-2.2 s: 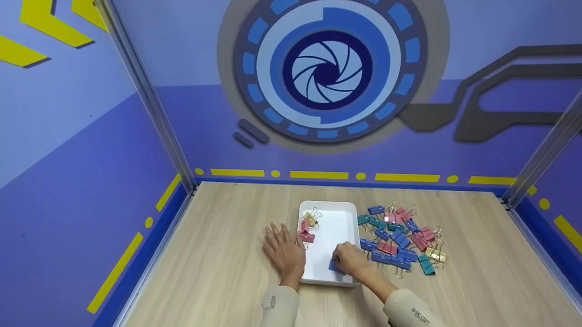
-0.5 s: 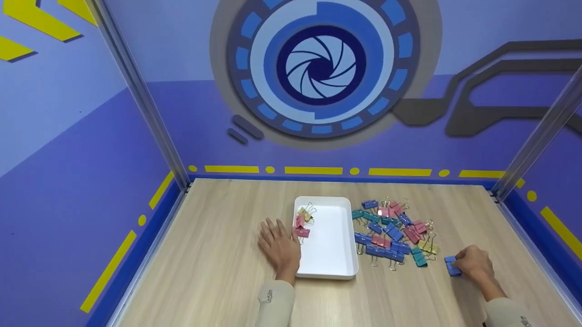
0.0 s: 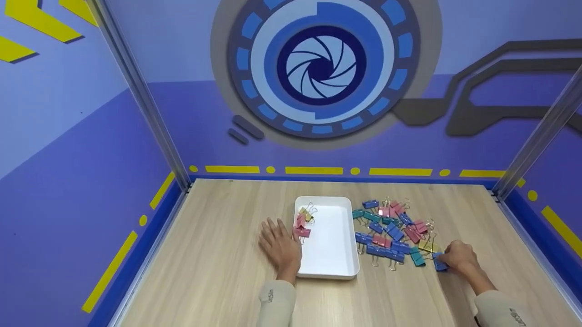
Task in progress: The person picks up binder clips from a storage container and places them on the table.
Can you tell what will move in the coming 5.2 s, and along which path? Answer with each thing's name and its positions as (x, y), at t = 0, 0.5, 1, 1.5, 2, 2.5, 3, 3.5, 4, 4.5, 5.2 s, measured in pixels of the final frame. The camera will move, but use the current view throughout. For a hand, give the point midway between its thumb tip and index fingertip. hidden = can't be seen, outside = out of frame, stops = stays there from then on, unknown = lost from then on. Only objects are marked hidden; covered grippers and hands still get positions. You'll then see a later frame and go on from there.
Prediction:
yellow binder clips: (306, 214) (306, 214) (306, 214) (310, 220) (335, 231) (335, 244) (336, 260) (342, 243) (379, 270) (377, 261) (386, 259)
right hand: (444, 260) (405, 213) (316, 212) (317, 221) (340, 229) unknown

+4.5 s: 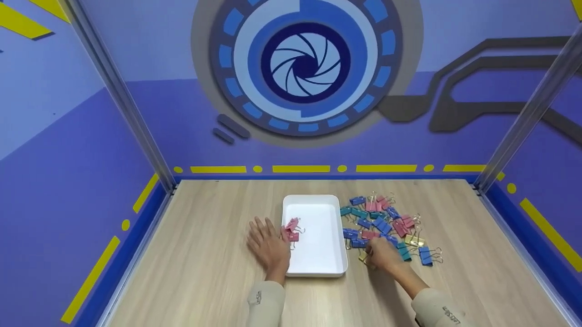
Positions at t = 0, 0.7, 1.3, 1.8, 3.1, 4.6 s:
pink binder clip: (292, 224) (292, 224) (293, 230) (316, 248) (327, 257) (394, 262)
right hand: (371, 262) (336, 226) (303, 236) (315, 251) (327, 259) (392, 263)

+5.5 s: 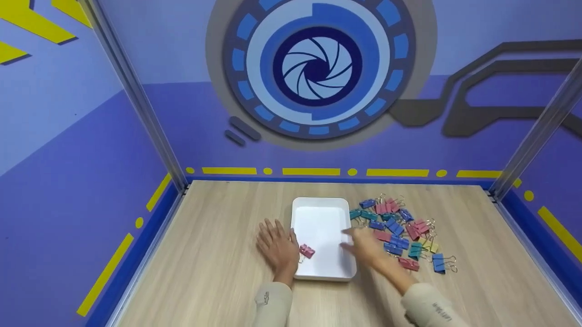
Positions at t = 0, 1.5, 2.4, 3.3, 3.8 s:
pink binder clip: (306, 251) (333, 265) (407, 255) (429, 276) (420, 265)
right hand: (344, 241) (332, 268) (405, 259) (428, 281) (417, 266)

